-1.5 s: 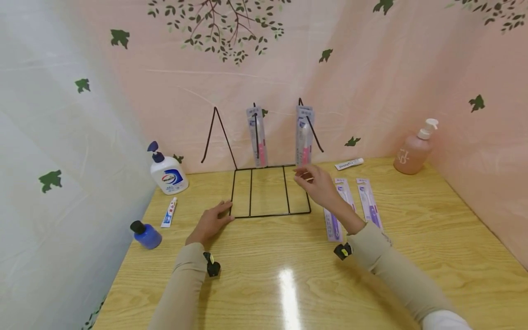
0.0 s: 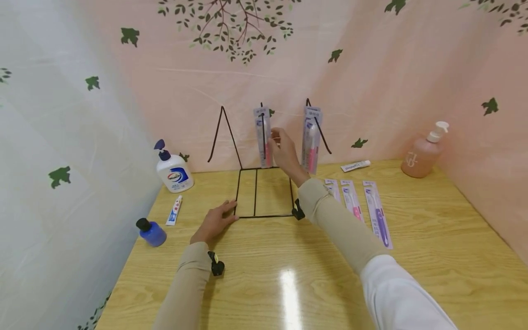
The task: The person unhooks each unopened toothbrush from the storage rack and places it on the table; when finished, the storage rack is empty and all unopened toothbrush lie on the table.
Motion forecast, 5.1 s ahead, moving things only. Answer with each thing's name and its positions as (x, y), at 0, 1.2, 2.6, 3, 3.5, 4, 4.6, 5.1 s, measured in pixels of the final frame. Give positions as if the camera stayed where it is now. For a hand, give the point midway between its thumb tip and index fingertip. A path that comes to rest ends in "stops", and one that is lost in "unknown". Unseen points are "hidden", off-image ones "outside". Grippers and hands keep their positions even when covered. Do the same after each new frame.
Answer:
packaged pink toothbrush: (264, 138) (268, 149) (271, 166) (272, 173) (274, 183) (277, 192) (279, 195) (286, 200)
right hand: (270, 134) (274, 141) (276, 158) (278, 165) (278, 175) (282, 184) (283, 188) (292, 193)

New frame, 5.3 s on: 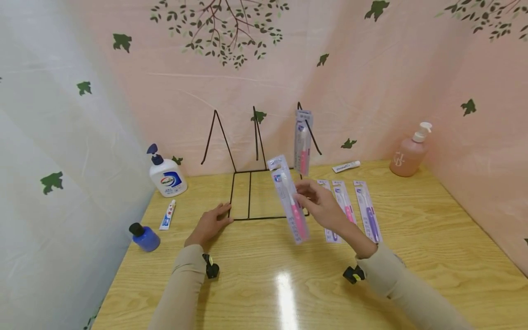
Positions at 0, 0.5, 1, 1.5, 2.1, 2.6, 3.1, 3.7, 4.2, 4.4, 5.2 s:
packaged pink toothbrush: (289, 199) (325, 196) (368, 177) (404, 195) (402, 208) (399, 212) (401, 213) stops
right hand: (295, 192) (329, 191) (368, 184) (391, 182) (394, 191) (390, 198) (393, 200) (391, 188) (350, 157) (333, 151) (311, 144)

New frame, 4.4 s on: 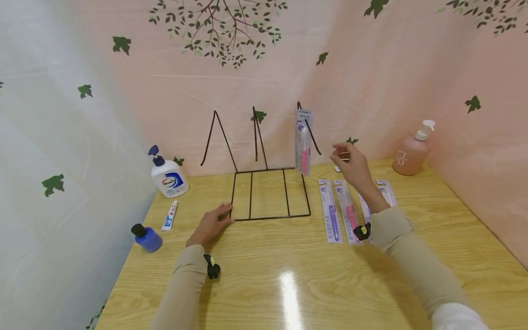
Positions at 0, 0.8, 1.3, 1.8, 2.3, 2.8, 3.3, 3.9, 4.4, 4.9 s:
packaged pink toothbrush: (304, 144) (304, 144) (304, 148) (305, 153) (307, 157) (308, 160) (309, 163) (311, 166) (314, 172) (319, 180)
right hand: (333, 150) (310, 144) (310, 144) (312, 145) (314, 148) (315, 151) (317, 154) (318, 157) (320, 163) (326, 171)

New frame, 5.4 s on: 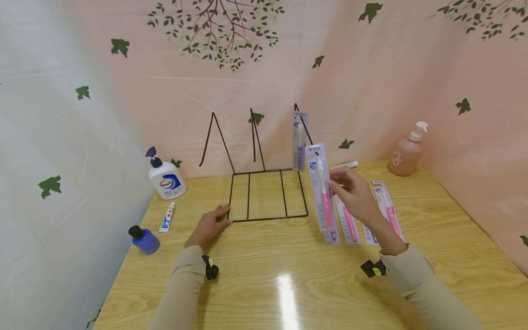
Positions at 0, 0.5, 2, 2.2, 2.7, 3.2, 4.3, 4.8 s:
packaged pink toothbrush: (321, 188) (327, 193) (410, 204) (411, 208) (410, 215) (410, 217) hidden (409, 218)
right hand: (328, 179) (335, 183) (413, 188) (412, 192) (411, 198) (411, 200) (366, 167) (333, 157)

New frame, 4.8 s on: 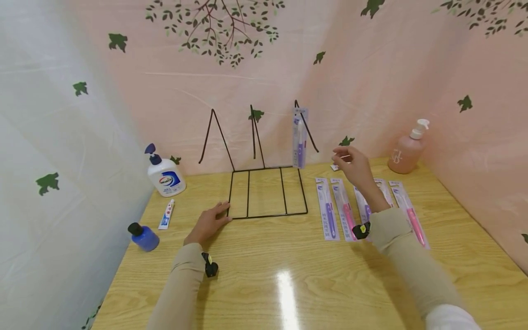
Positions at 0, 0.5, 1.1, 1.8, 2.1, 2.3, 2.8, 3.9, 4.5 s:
packaged purple toothbrush: (299, 138) (299, 138) (299, 140) (303, 150) (304, 154) (306, 157) (310, 163) (317, 179) (322, 187)
right hand: (334, 154) (313, 142) (305, 133) (310, 138) (311, 141) (312, 143) (316, 149) (322, 163) (328, 172)

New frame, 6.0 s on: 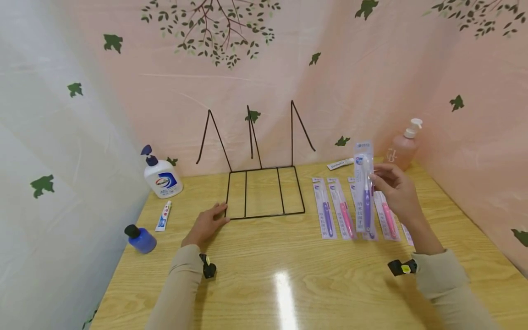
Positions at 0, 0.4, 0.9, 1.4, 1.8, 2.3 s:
packaged purple toothbrush: (365, 188) (392, 188) (421, 191) (432, 204) (431, 211) (430, 217)
right hand: (372, 173) (399, 173) (426, 174) (430, 185) (432, 193) (431, 200)

